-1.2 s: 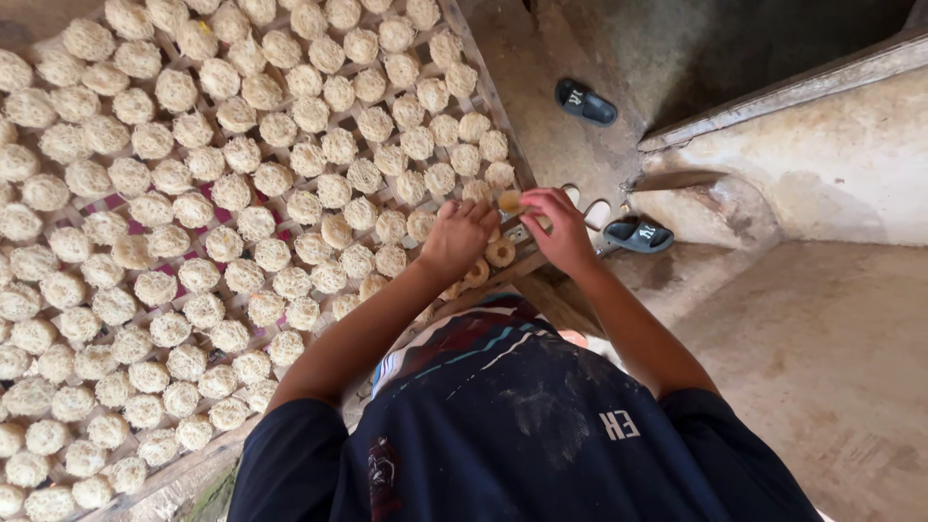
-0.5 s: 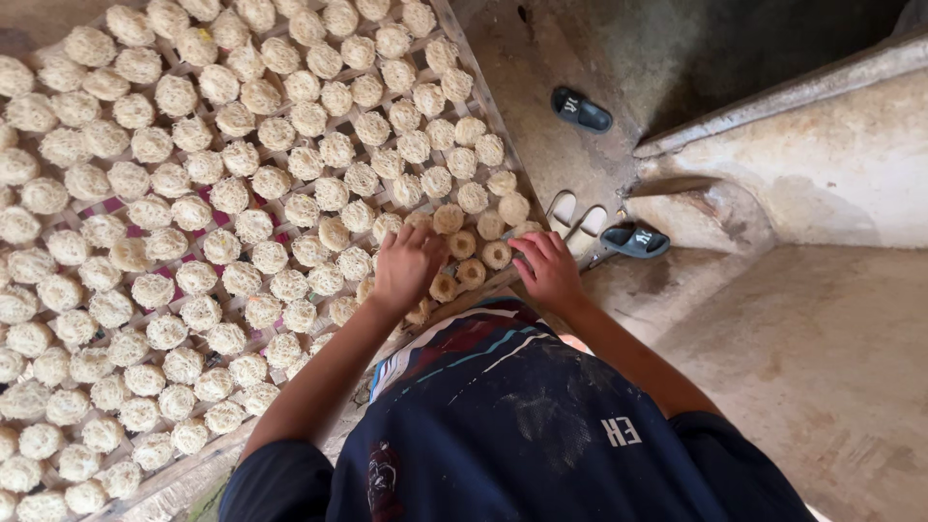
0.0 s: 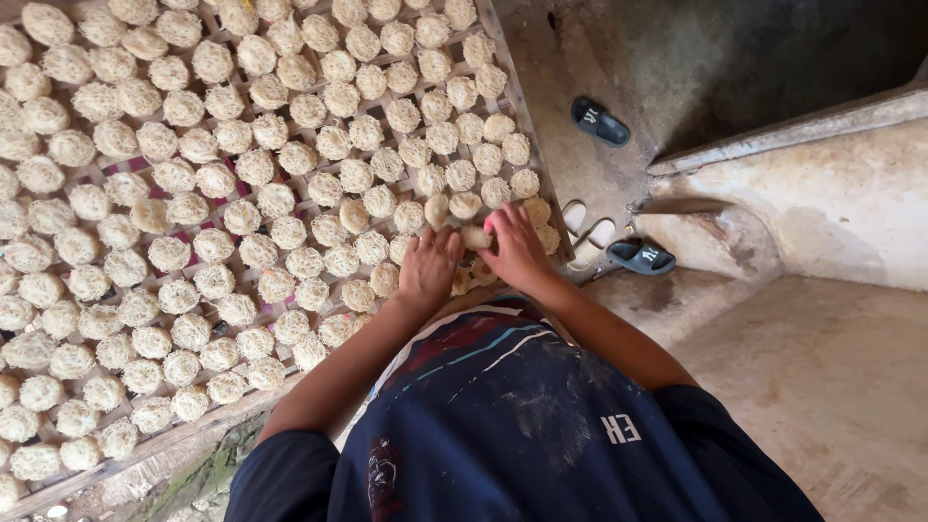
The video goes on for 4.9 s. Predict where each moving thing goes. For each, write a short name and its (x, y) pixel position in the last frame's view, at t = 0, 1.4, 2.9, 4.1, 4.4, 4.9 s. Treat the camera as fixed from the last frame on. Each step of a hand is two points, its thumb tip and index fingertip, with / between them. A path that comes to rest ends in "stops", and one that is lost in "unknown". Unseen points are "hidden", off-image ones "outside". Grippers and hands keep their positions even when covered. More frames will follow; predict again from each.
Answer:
round cream noodle cracker: hidden (362, 332) (393, 319) hidden hidden hidden
left hand: (442, 266)/(450, 235) (455, 292)/(449, 274) (395, 341)/(390, 321) (407, 306)/(371, 262) (405, 289)/(365, 246) (254, 275)/(185, 248)
right hand: (483, 246)/(490, 228) (511, 259)/(520, 252) (423, 287)/(425, 282) (384, 227)/(389, 170) (384, 219)/(385, 163) (270, 262)/(240, 204)

